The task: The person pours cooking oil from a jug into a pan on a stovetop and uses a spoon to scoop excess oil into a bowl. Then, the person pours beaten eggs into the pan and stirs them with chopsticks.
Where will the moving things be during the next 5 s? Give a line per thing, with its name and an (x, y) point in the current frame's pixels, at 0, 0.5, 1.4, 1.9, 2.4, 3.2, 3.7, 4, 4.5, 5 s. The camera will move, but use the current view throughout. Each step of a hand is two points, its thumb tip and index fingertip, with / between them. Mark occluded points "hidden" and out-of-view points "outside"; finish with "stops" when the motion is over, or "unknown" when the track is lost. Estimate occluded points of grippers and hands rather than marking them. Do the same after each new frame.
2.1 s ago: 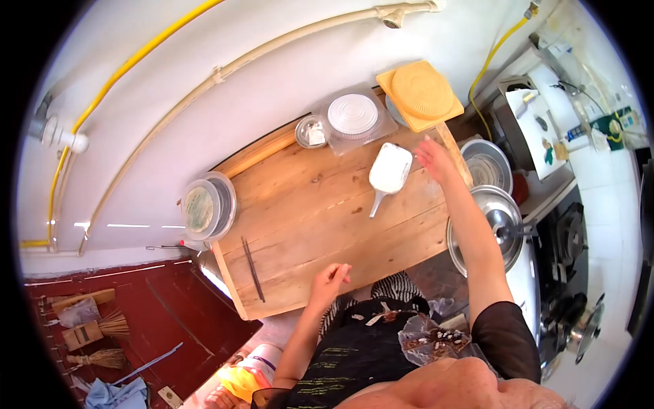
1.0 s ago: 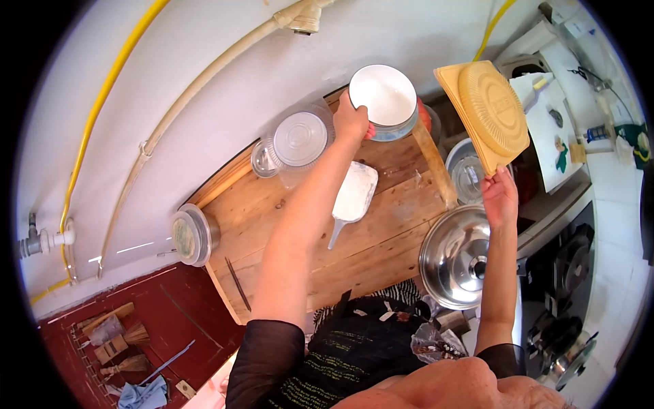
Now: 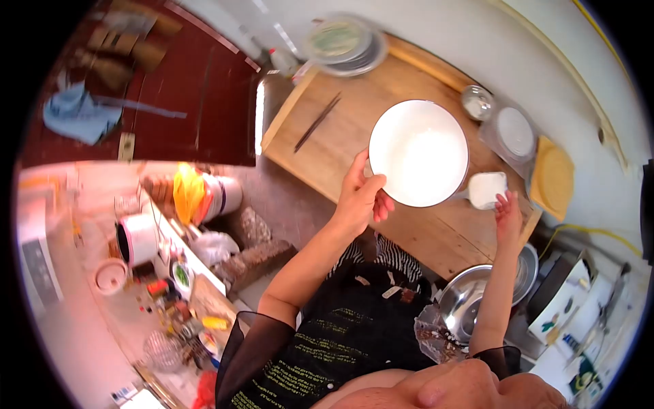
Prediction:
empty white bowl with dark rim: (418, 153) (240, 264) (241, 345) (256, 370) (247, 360) stops
dark red wooden door: (138, 92) (138, 92) (182, 123) (193, 120) (167, 229) (111, 233) stops
pink and white dishcloth: hidden (190, 267) (190, 267) (190, 267) (190, 267) (190, 266) (166, 259) (178, 268) (194, 248) (195, 259)
left hand: (383, 174)/(379, 149) (245, 279)/(237, 259) (259, 350)/(262, 344) (270, 367)/(272, 361) (260, 358)/(262, 356) (211, 319)/(212, 313) (171, 274)/(174, 273) (163, 272)/(167, 264) (171, 258)/(180, 252) (184, 293)/(187, 287)
right hand: (514, 192)/(503, 190) (267, 252)/(270, 226) (188, 171)/(175, 166) (198, 164)/(197, 156) (227, 264)/(224, 259) (177, 262)/(178, 257) (136, 249)/(144, 249) (159, 246)/(163, 240) (172, 254)/(183, 251) (177, 268)/(175, 263)

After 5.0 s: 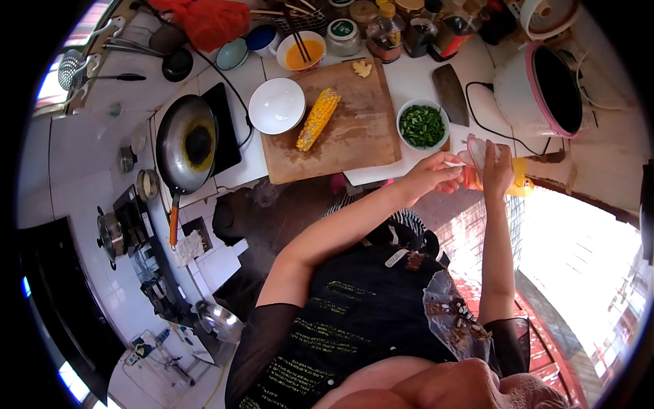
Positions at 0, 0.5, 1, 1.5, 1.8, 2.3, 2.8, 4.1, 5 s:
pink and white dishcloth: (474, 156) (493, 158) stops
left hand: (455, 168)/(458, 164) (328, 166)/(317, 154) (322, 156)/(316, 140) (322, 151)/(318, 136) (323, 150)/(319, 137) (325, 154)/(321, 139) (329, 164)/(323, 152) (323, 168)/(316, 157) (231, 240)/(245, 236)
right hand: (493, 147)/(499, 147) (362, 116)/(363, 111) (353, 111)/(352, 104) (353, 106)/(356, 104) (353, 105)/(357, 105) (356, 107)/(359, 107) (348, 105)/(352, 107) (344, 108)/(346, 107) (239, 265)/(234, 264)

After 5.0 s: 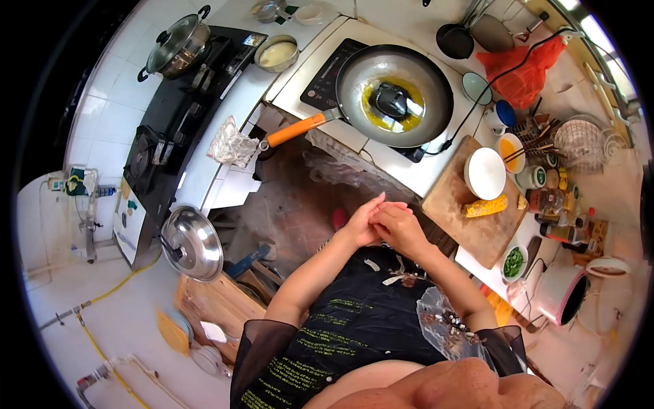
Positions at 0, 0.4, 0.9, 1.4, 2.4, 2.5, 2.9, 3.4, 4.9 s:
left hand: (384, 193)/(407, 207) (351, 191)/(369, 202) (404, 209)/(416, 207) (439, 217)/(441, 232) (454, 238)/(455, 249) (454, 236)/(454, 249) (452, 231)/(452, 258) (452, 246)/(453, 259) (505, 223)/(568, 300)
right hand: (378, 226)/(376, 220) (342, 211)/(345, 206) (427, 200)/(434, 200) (421, 202)/(431, 188) (423, 201)/(433, 188) (424, 200)/(434, 190) stops

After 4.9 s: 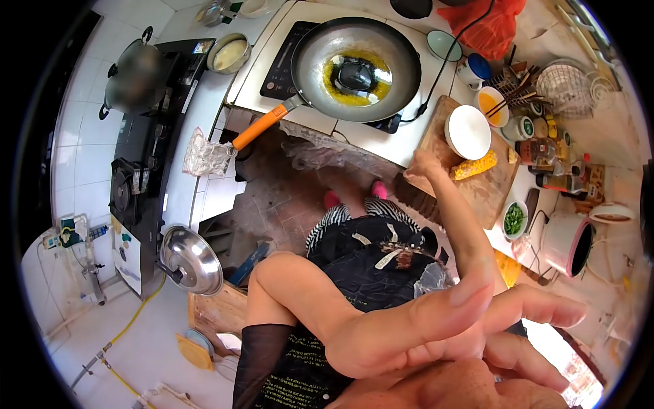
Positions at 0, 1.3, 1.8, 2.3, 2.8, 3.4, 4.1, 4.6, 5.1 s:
left hand: (473, 252)/(563, 318) (434, 209)/(445, 219) (479, 202)/(482, 211) unknown
right hand: (407, 174)/(417, 166) (410, 168)/(416, 160) (451, 146)/(449, 158) (452, 112)/(453, 116) (457, 7)/(431, 8) (619, 145)/(499, 45) (601, 122)/(581, 98) (516, 70)/(521, 69) (499, 51)/(504, 60)

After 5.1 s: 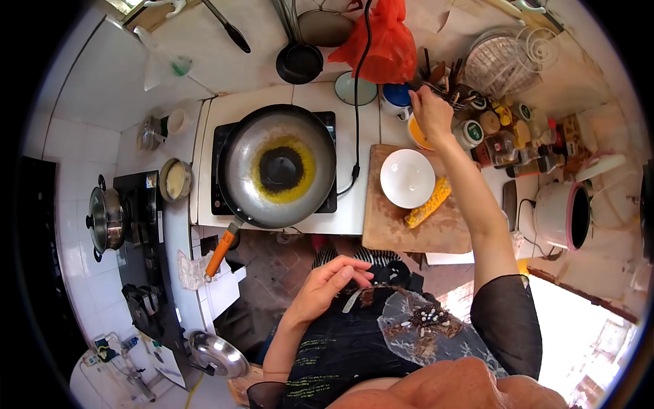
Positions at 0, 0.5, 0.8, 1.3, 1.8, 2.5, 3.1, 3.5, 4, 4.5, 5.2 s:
metal spoon: hidden hidden hidden hidden hidden (379, 197) (309, 230) (342, 221) (372, 224) (365, 227) (362, 230)
wok with orange handle: (278, 166) (278, 166) (278, 166) (278, 166) (278, 166) (278, 166) (278, 166) (278, 166) (299, 162) (289, 169) (288, 164)
left hand: (351, 268)/(368, 267) (322, 280)/(341, 276) (329, 270)/(348, 267) (342, 260)/(359, 262) (331, 266)/(349, 266) (353, 237)/(361, 223) (325, 250)/(342, 247) (287, 249)/(290, 241) (285, 252)/(281, 252) (291, 261)/(285, 260) (296, 253)/(288, 253)
right hand: (411, 93)/(421, 98) (414, 80)/(422, 79) (427, 88)/(437, 87) (422, 75)/(423, 77) (428, 74)/(430, 74) (400, 170)/(408, 172) (346, 270)/(348, 259) (386, 245)/(383, 238) (412, 244)/(407, 242) (403, 249)/(400, 245) (398, 250)/(395, 246)

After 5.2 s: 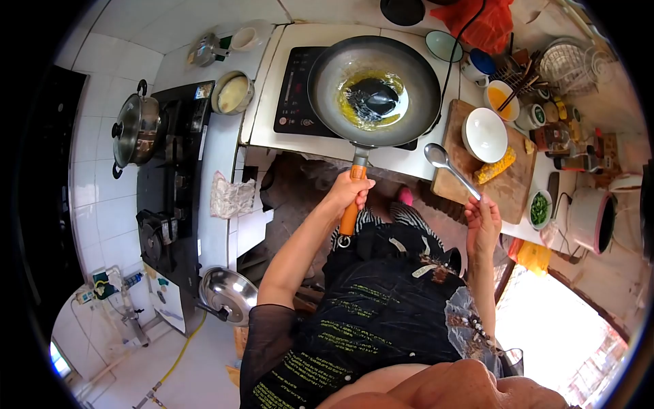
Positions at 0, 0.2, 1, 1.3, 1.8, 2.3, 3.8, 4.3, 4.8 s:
metal spoon: (452, 170) (451, 168) (448, 177) (449, 178) (450, 179) (452, 180) (442, 207) (470, 233) (517, 220)
wok with orange handle: (374, 91) (369, 89) (368, 96) (366, 101) (374, 93) (368, 95) (358, 88) (359, 90) (421, 100)
left hand: (375, 181)/(365, 180) (369, 179)/(360, 178) (370, 189)/(362, 189) (368, 195)/(360, 194) (373, 187)/(366, 187) (373, 189)/(366, 189) (364, 180)/(357, 183) (363, 172)/(358, 175) unknown

